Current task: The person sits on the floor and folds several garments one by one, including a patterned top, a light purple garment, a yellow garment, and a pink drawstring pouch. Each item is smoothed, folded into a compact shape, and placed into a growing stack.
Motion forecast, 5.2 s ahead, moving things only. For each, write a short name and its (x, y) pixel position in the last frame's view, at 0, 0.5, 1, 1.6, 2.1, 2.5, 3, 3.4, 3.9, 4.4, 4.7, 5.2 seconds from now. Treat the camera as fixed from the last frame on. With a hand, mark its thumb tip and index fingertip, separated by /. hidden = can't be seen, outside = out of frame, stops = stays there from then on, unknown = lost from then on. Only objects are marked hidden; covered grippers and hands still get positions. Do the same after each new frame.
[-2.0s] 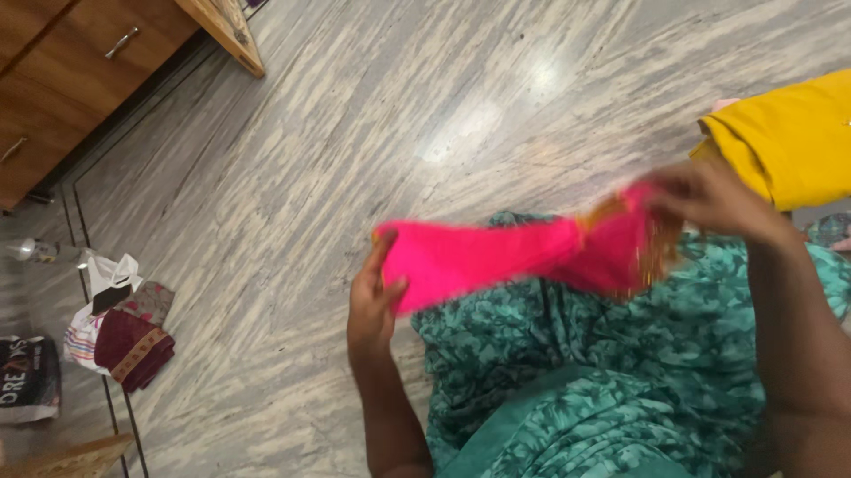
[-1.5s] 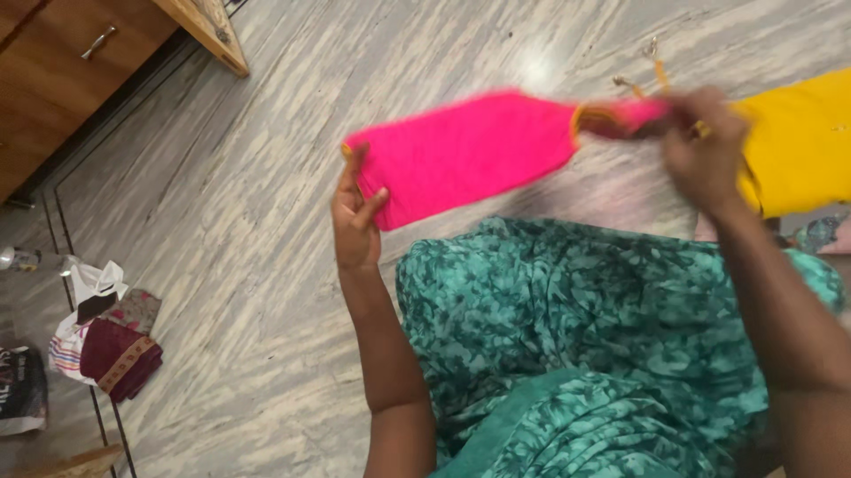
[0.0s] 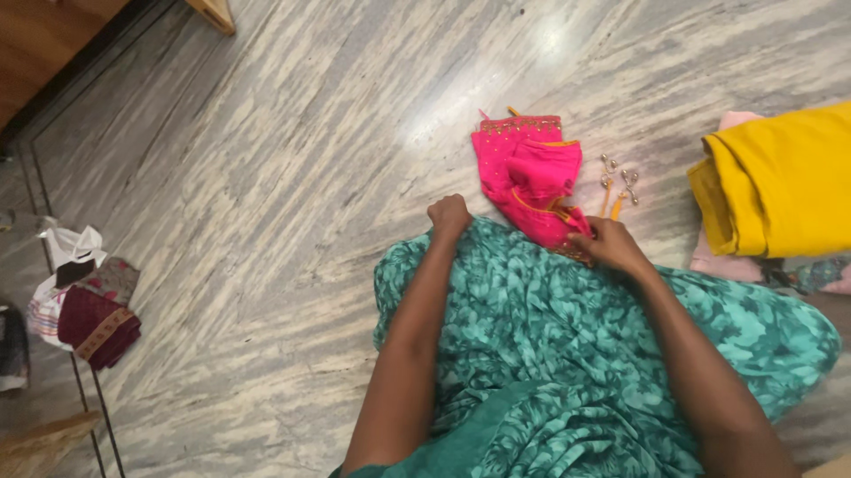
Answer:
pink embroidered blouse with orange ties: (535, 177) (529, 170) (511, 158) (470, 147) (458, 157) (513, 205) (540, 190) (545, 184) (542, 202) (542, 204) (552, 206) (557, 197)
left hand: (465, 216)/(460, 208) (520, 242)/(529, 178) (485, 186)/(487, 163) (441, 162)/(434, 143) (424, 159)/(436, 147) (487, 181)/(503, 185) (476, 159)/(503, 152) (480, 172)/(486, 159) (487, 199)/(495, 204) (488, 204)/(507, 195) (497, 222)/(528, 205) (500, 194)/(513, 177)
right hand: (569, 237)/(574, 237) (549, 240)/(545, 235) (575, 230)/(580, 217) (589, 204)/(592, 205) (616, 194)/(613, 193) (562, 240)/(579, 184) (591, 208)/(591, 201) (610, 200)/(611, 193) (591, 213)/(588, 199) (591, 232)/(585, 216) (610, 212)/(605, 191) (630, 202)/(623, 187)

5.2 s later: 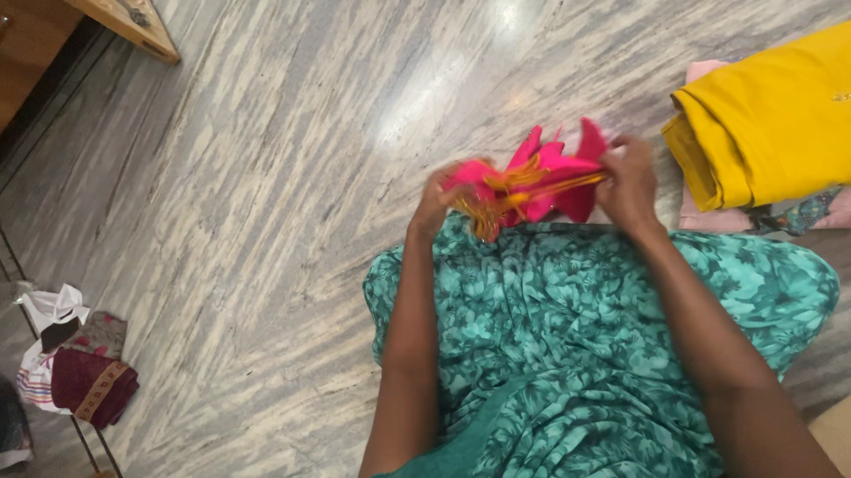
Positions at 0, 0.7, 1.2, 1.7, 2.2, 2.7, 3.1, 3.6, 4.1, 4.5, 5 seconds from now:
pink embroidered blouse with orange ties: (532, 183) (577, 298) (526, 136) (513, 164) (509, 161) (498, 156) (503, 147) (504, 149) (523, 157) (523, 148) (551, 131)
left hand: (475, 190)/(485, 170) (474, 217)/(482, 189) (424, 120)/(427, 108) (500, 232)/(498, 203) (486, 217)/(487, 210) (496, 215)/(493, 216) (496, 221)/(490, 218) (493, 196)/(497, 186) (501, 226)/(500, 220) stops
right hand: (606, 176)/(597, 162) (760, 243)/(759, 225) (734, 120)/(734, 120) (614, 207)/(615, 200) (644, 192)/(642, 187) (539, 102)/(550, 101) (494, 200)/(489, 185) (528, 214)/(525, 190) (541, 176)/(550, 171) (543, 160)/(557, 134) (546, 183)/(555, 140)

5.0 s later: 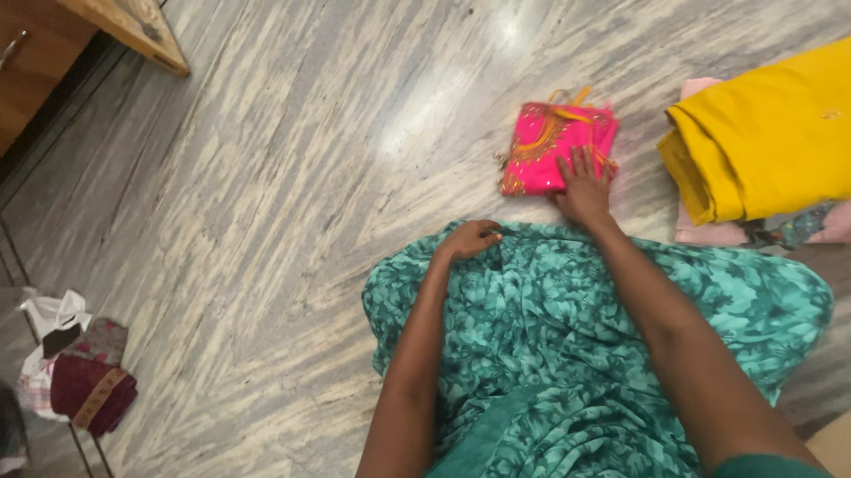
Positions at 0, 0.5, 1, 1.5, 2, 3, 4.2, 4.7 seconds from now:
pink embroidered blouse with orange ties: (556, 147) (567, 81) stops
yellow embroidered garment: (763, 137) (763, 137) (813, 125) (799, 120) (617, 110) (513, 233) (558, 160) (554, 156)
left hand: (499, 238)/(498, 228) (502, 235)/(502, 222) (504, 226)/(504, 213) (499, 223)/(501, 212) (462, 187)/(498, 198) (496, 229)/(494, 206) (472, 208)/(455, 181) (476, 216)/(466, 191)
right hand: (548, 197)/(558, 155) (612, 136)/(646, 95) (823, 144)/outside (805, 142)/(826, 151) (606, 191)/(610, 164) (524, 232)/(510, 228) (588, 188)/(604, 171) (521, 214)/(524, 193)

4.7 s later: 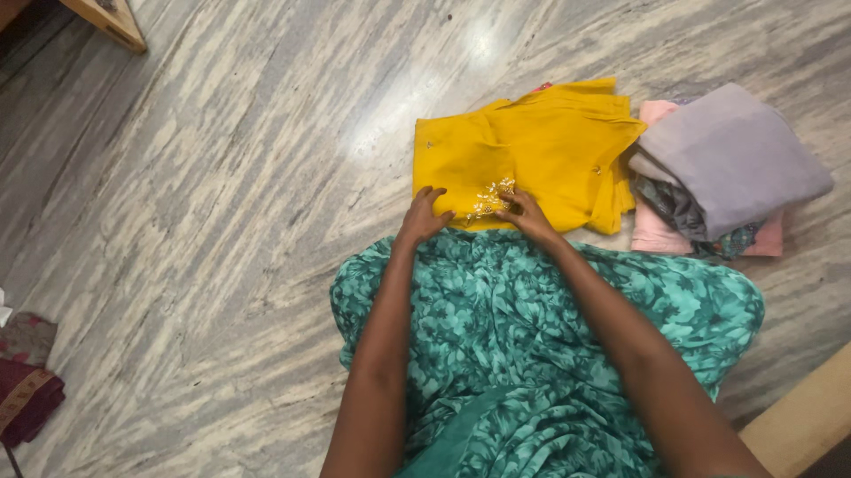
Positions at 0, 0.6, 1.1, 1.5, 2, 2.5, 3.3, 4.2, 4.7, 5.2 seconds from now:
yellow embroidered garment: (527, 159) (527, 158) (508, 160) stops
left hand: (453, 213)/(443, 189) (434, 195)/(435, 177) (386, 186)/(381, 175) (384, 189)/(376, 179) (381, 188)/(374, 180) (382, 188)/(375, 181) (385, 188)/(378, 181) (375, 187)/(369, 181) stops
right hand: (495, 212)/(498, 193) (462, 247)/(451, 225) (581, 177)/(593, 169) (599, 193)/(641, 190) (586, 189)/(605, 192) (619, 183)/(640, 187) (596, 191)/(618, 196) (628, 185)/(642, 182) (607, 185)/(623, 186) (606, 179)/(625, 169)

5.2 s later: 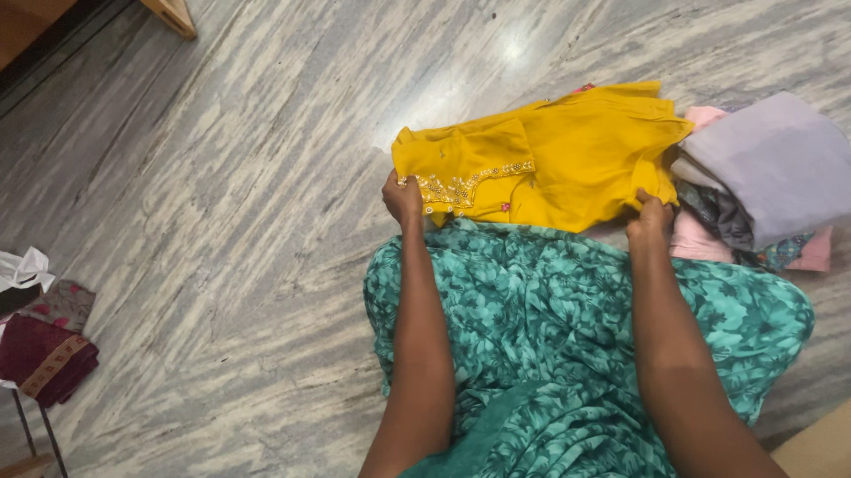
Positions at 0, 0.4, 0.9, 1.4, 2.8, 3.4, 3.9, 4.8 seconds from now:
yellow embroidered garment: (539, 161) (545, 158) (563, 160) (565, 162) (567, 159) (592, 159) (553, 178) (567, 186)
left hand: (411, 177)/(402, 167) (424, 169)/(416, 157) (477, 162)/(467, 142) (473, 246)/(467, 231) (481, 172)/(479, 159) (523, 181)/(522, 169) (514, 174)/(518, 167) (603, 219)/(583, 169)
right hand: (640, 181)/(660, 173) (636, 180)/(659, 174) (632, 183)/(655, 177) (628, 184)/(653, 178) (514, 243)/(531, 185) (570, 192)/(563, 185) (540, 232)/(534, 224) (604, 203)/(602, 183)

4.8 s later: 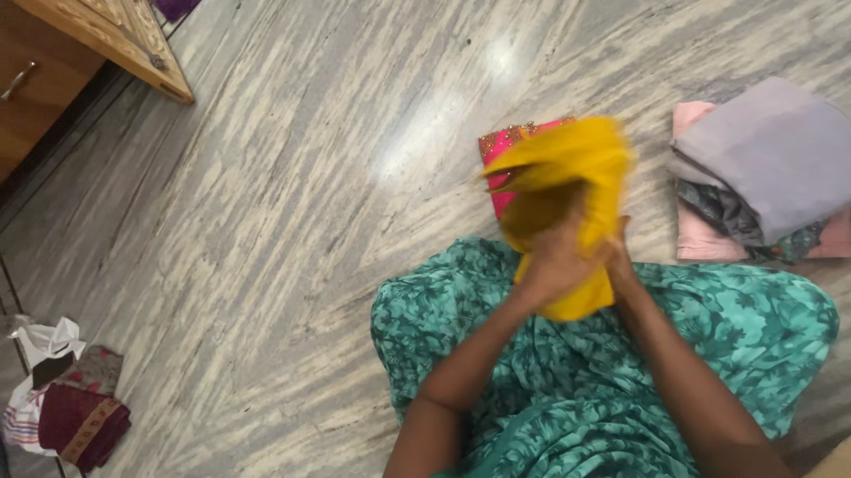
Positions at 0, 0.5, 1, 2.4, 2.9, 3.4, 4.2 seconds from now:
yellow embroidered garment: (565, 206) (582, 250) (592, 249) (546, 267) (554, 231) (546, 245) (543, 155)
left hand: (602, 239)/(577, 190) (517, 238)/(497, 201) (529, 238)/(538, 229) (534, 260)/(532, 242) (527, 244)/(525, 225) (499, 216)/(513, 224) (477, 205)/(485, 199)
right hand: (605, 218)/(603, 196) (593, 255)/(577, 250) (594, 244)/(580, 244) (551, 282)/(555, 260) (578, 239)/(575, 222) (580, 234)/(561, 224) (490, 272)/(502, 262)

